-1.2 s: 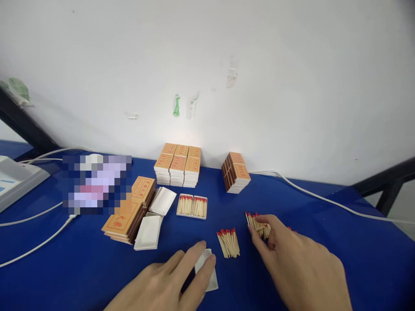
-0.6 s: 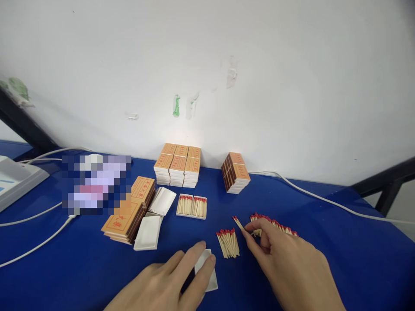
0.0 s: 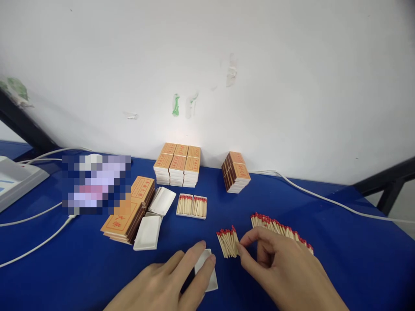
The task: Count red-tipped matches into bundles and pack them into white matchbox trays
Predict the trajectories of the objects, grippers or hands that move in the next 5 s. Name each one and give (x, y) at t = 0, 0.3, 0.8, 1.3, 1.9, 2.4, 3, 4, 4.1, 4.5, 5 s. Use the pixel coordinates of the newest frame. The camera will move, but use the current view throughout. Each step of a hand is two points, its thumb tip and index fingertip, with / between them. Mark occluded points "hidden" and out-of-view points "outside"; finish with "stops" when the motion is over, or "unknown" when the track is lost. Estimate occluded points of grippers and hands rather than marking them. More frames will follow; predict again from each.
small pinch of red-tipped matches: hidden hidden hidden hidden hidden hidden (253, 224) (249, 223) (249, 223) (249, 222) (245, 232)
right hand: (241, 242)/(246, 254) (239, 247)/(243, 259) (237, 241)/(244, 256) (237, 242)/(246, 257) (235, 239)/(244, 257) (256, 225)/(261, 234) (260, 236)/(259, 241) (259, 227)/(259, 233) (259, 227)/(259, 233) (256, 227)/(256, 232) (251, 239)/(252, 250)

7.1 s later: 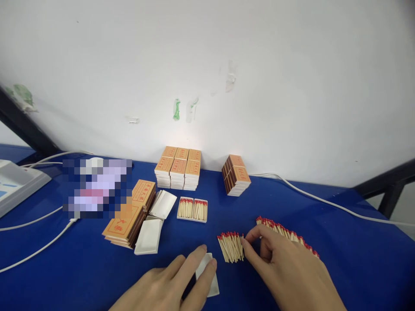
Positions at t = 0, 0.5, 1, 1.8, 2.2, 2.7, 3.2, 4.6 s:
small pinch of red-tipped matches: hidden hidden (258, 225) (254, 225) (250, 225) (251, 225) (248, 225) (245, 239)
right hand: (246, 238)/(249, 251) (259, 229)/(260, 234) (263, 230)/(265, 238) (262, 230)/(261, 233) (259, 229)/(258, 227) (257, 228)/(254, 225) (257, 229)/(256, 235) (248, 235)/(253, 248)

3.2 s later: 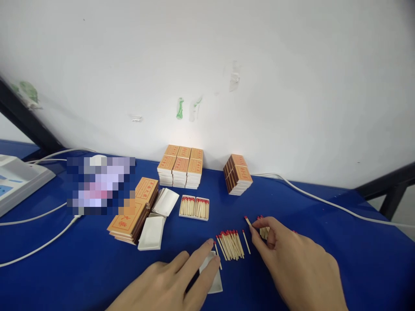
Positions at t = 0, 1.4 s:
small pinch of red-tipped matches: (249, 224) (246, 238)
left hand: (182, 286)/(216, 257) (197, 303)/(220, 269)
right hand: (258, 228)/(257, 234) (249, 234)/(255, 247)

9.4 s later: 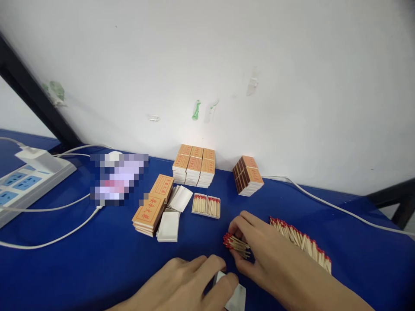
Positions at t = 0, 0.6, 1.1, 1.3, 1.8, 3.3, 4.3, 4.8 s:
white matchbox tray: (231, 293) (231, 293) (228, 291) (228, 290) (225, 280) (225, 277) (227, 278) (225, 284)
bundle of red-tipped matches: (237, 245) (239, 245) (247, 242) (253, 253) (225, 281) (225, 277) (228, 278) (226, 285)
left hand: (215, 305)/(232, 280) (210, 304)/(229, 276) (211, 310)/(230, 268) (209, 301)/(225, 270) (204, 296)/(222, 256) (218, 289)/(227, 272) (213, 271)/(224, 280) unknown
right hand: (240, 245)/(233, 246) (242, 246)/(234, 249) (245, 245)/(238, 244) (250, 259)/(242, 260) (237, 284)/(223, 283) (227, 295)/(228, 282) (232, 298)/(238, 288) (239, 285)/(235, 284)

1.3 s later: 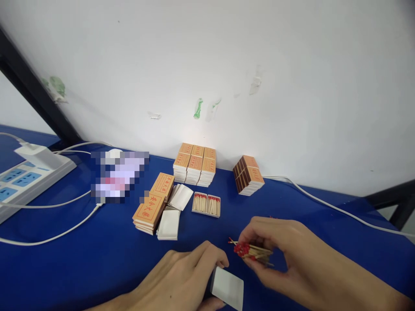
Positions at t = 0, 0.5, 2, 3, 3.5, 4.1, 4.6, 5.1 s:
white matchbox tray: (228, 288) (225, 278) (225, 275) (227, 276) (225, 282) (229, 282) (227, 271) (226, 271)
bundle of red-tipped matches: (253, 251) (225, 279) (225, 275) (228, 276) (226, 283) (229, 282) (227, 271) (224, 272)
left hand: (208, 299)/(225, 268) (204, 294)/(222, 254) (218, 287)/(227, 270) (213, 269)/(224, 278) unknown
right hand: (250, 258)/(243, 259) (236, 282)/(223, 281) (226, 293)/(228, 280) (232, 296)/(238, 286) (239, 283)/(235, 282) (240, 239)/(242, 248) (243, 248)/(243, 254) (232, 263)/(228, 273)

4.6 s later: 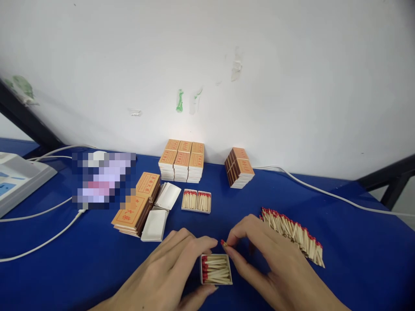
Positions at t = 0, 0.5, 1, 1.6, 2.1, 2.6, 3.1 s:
white matchbox tray: (216, 269) (214, 270) (214, 262) (216, 253) (220, 259) (223, 250) (225, 220)
bundle of red-tipped matches: (216, 269) (213, 271) (214, 262) (216, 253) (220, 259) (223, 250) (225, 220)
left hand: (203, 276)/(218, 248) (203, 270)/(217, 239) (199, 265)/(213, 236) (194, 262)/(213, 232) (190, 266)/(210, 231) (192, 262)/(211, 230) (196, 266)/(214, 233)
right hand: (232, 244)/(232, 250) (221, 260)/(217, 272) (214, 286)/(209, 256) (215, 275)/(215, 237) (226, 275)/(216, 248) (227, 264)/(218, 240) (224, 230)/(221, 212)

